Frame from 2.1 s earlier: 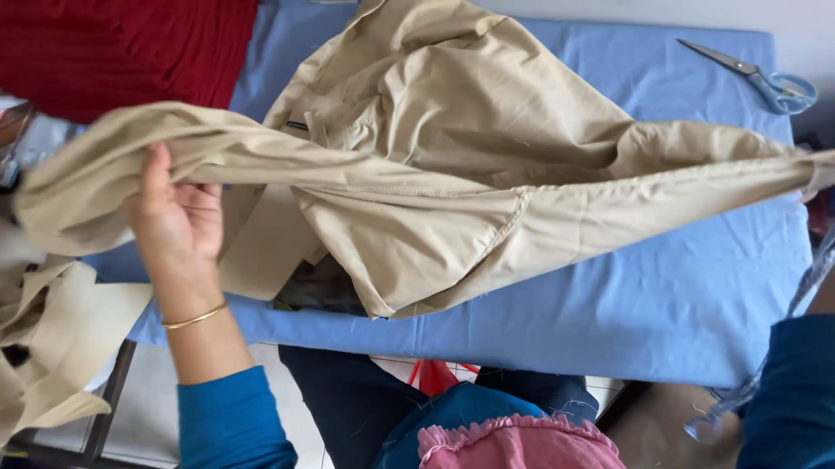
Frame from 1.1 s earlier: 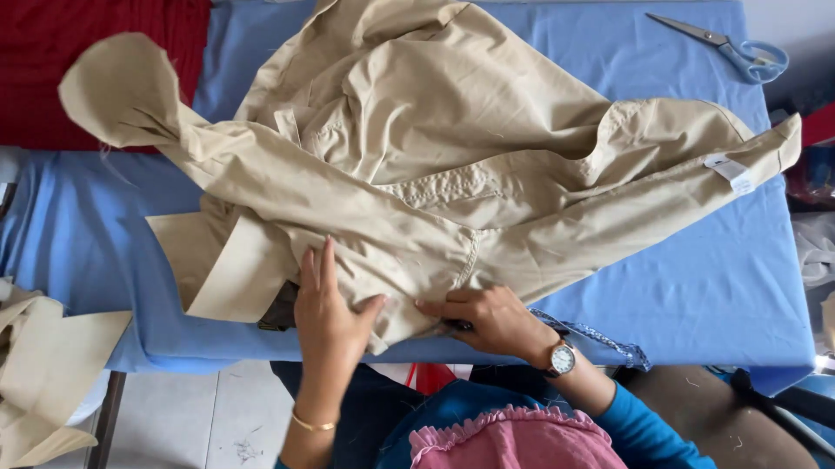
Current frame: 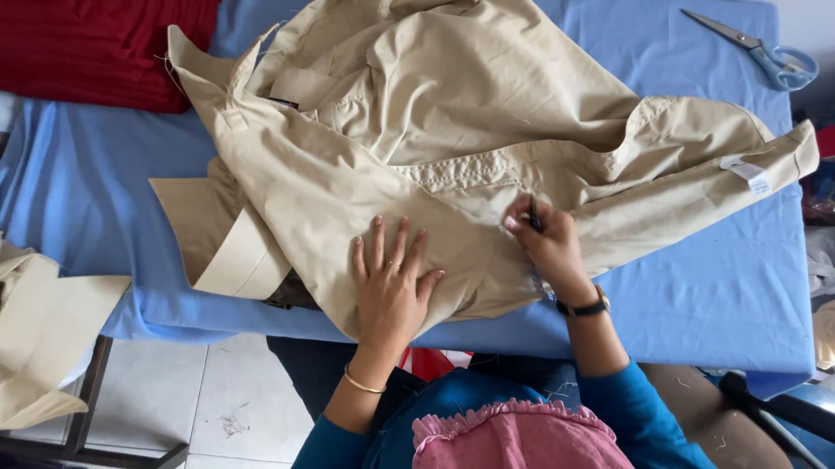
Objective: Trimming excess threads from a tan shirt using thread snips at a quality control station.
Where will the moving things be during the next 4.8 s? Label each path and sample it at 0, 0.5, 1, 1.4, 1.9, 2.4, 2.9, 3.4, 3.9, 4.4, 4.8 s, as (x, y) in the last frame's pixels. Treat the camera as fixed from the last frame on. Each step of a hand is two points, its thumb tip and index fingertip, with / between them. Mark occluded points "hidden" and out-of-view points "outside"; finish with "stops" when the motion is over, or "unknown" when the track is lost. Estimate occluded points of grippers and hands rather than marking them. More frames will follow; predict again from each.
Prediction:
black thread snips with blue lanyard: (534, 215) (497, 305) (494, 221) (489, 218) (483, 199) (524, 264) (488, 363) (500, 212) (498, 218) (463, 220) (460, 216)
left hand: (443, 272)/(425, 234) (415, 259)/(413, 257) (481, 328)/(479, 312) (466, 230)/(457, 218) (466, 232)/(451, 207) (451, 209)/(453, 212) (424, 215)/(437, 212) (454, 209)/(446, 205) (454, 210)/(452, 211) (446, 204)/(439, 209) (447, 204)/(441, 210)
right hand: (500, 220)/(500, 218) (469, 314)/(472, 308) (481, 220)/(476, 207) (471, 219)/(474, 210) (464, 202)/(475, 203) (501, 268)/(499, 269) (471, 388)/(490, 375) (484, 220)/(493, 205) (483, 223)/(494, 209) (463, 233)/(471, 212) (463, 225)/(472, 223)

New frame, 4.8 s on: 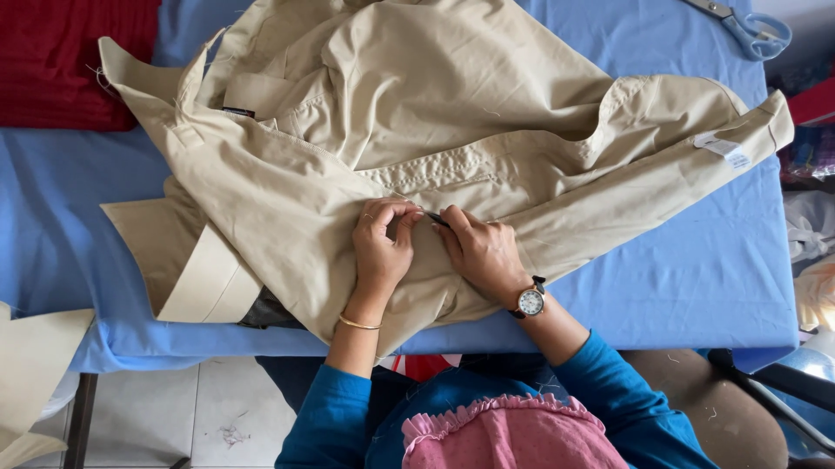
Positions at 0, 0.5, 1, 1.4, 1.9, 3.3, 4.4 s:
tan long-sleeved shirt: (425, 169) (426, 169) (426, 168) (424, 167) (424, 169) (431, 167) (407, 164)
black thread snips with blue lanyard: (437, 219) (491, 208) (452, 230) (463, 227) (451, 227) (454, 225) (772, 132)
left hand: (422, 208)/(415, 215) (446, 224)/(439, 219) (437, 217)/(429, 222) (443, 224)/(436, 220) (437, 218)/(431, 220) (440, 219)/(432, 221) (440, 268)/(444, 275)
right hand: (440, 228)/(449, 224) (471, 209)/(487, 197) (451, 240)/(458, 226) (461, 236)/(471, 222) (456, 234)/(461, 228) (455, 232)/(463, 230) (757, 127)/(777, 122)

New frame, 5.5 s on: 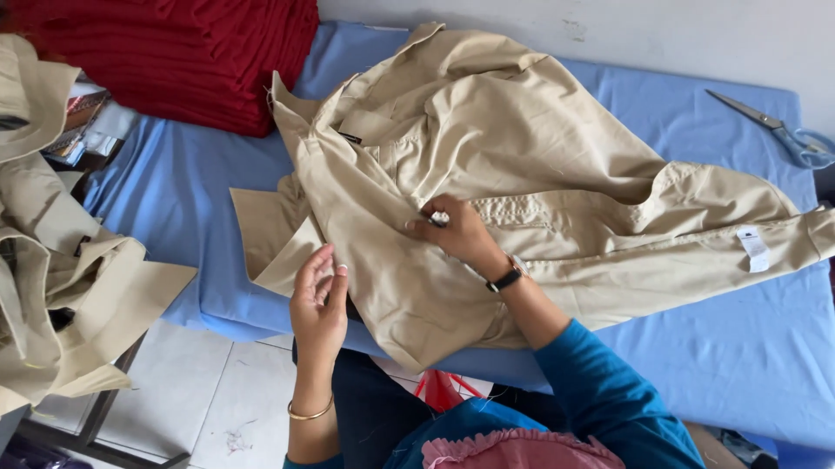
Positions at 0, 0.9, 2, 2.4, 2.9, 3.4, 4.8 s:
tan long-sleeved shirt: (496, 208) (507, 205) (480, 213) (478, 210) (475, 212) stops
black thread snips with blue lanyard: (436, 219) (652, 277) (511, 306) (468, 333) (484, 342) (468, 354) (464, 352)
left hand: (346, 270)/(333, 248) (417, 271)/(351, 240) (363, 264)/(343, 271) (397, 244)/(401, 220) (413, 316)/(406, 309) (434, 306)/(422, 299) (443, 299)/(440, 304)
right hand: (411, 226)/(421, 217) (617, 285)/(644, 259) (499, 309)/(492, 295) (456, 330)/(442, 314) (467, 346)/(458, 324) (468, 344)/(449, 325) (466, 342)/(449, 328)

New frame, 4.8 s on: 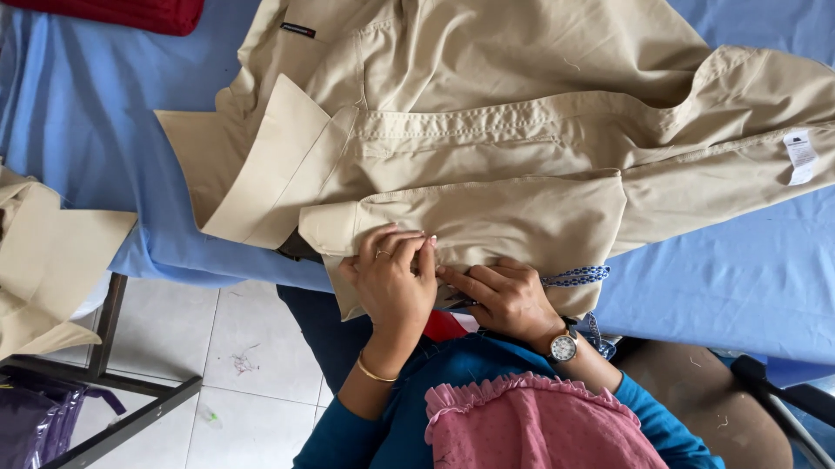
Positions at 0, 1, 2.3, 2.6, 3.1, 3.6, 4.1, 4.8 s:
tan long-sleeved shirt: (463, 132) (463, 134) (462, 134) (463, 133) (461, 133) (462, 134) (459, 136) (442, 140)
black thread snips with blue lanyard: (458, 300) (475, 266) (490, 245) (489, 245) (492, 241) (451, 286) (457, 259) (381, 265)
left hand: (432, 237)/(429, 243) (436, 254)/(426, 256) (436, 252)/(423, 245) (433, 252)/(424, 249) (380, 252)/(387, 271) (369, 326)/(365, 301) (322, 260)/(339, 250) (336, 267)/(318, 248)
right hand: (460, 288)/(440, 273) (458, 271)/(471, 262) (479, 258)/(488, 241) (479, 257)/(489, 239) (487, 251)/(494, 234) (432, 298)/(425, 250) (425, 273)/(419, 255) (359, 261)/(349, 259)

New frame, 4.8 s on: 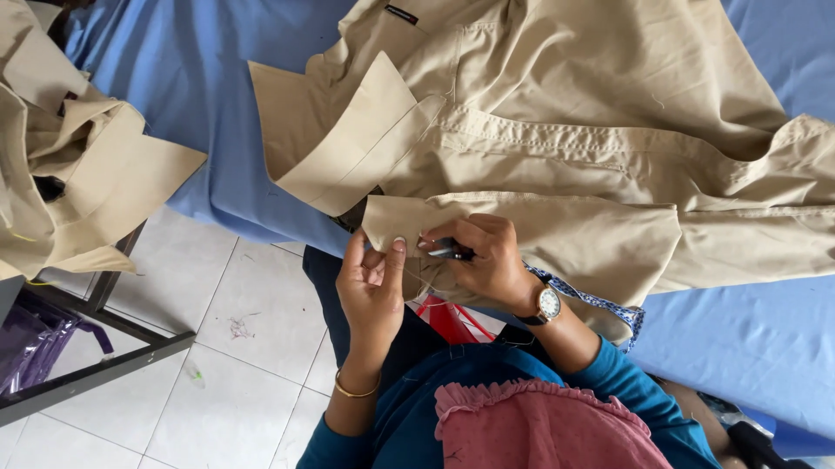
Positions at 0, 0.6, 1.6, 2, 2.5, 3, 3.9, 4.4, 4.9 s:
black thread snips with blue lanyard: (450, 250) (466, 256) (459, 252) (468, 270) (449, 228) (460, 247) (445, 273) (447, 364) (481, 271)
left hand: (401, 244)/(384, 223) (394, 250)/(385, 225) (411, 262)/(404, 231) (402, 260)/(401, 226) (414, 258)/(371, 208) (415, 259)/(402, 219) (392, 252)/(424, 263) (388, 251)/(408, 233) (404, 261)/(421, 252)
right hand: (429, 242)/(421, 238) (439, 268)/(445, 248) (448, 256)/(453, 245) (451, 286)/(453, 269) (420, 231)/(415, 218) (434, 251)/(419, 217) (418, 272)/(417, 252) (435, 356)/(426, 357) (441, 283)/(443, 259)

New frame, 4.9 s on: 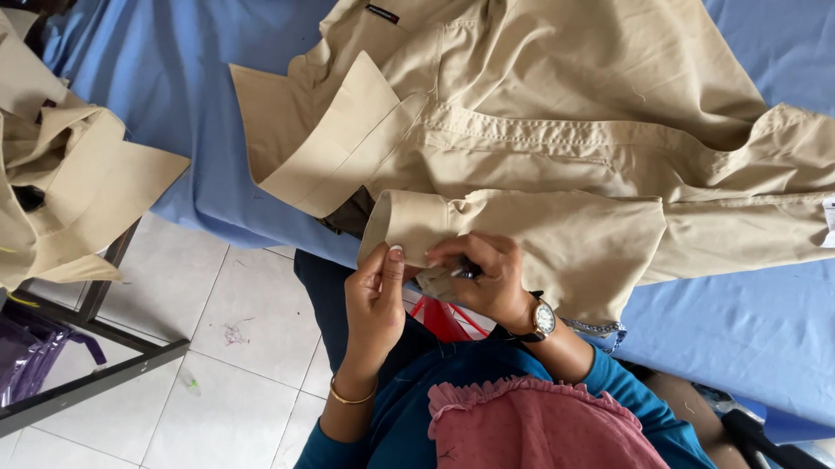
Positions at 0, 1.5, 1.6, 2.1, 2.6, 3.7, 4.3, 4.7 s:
right hand: (425, 282)/(428, 258) (448, 266)/(455, 255) (447, 264)/(455, 257) (446, 307)/(447, 288) (452, 272)/(459, 260) stops

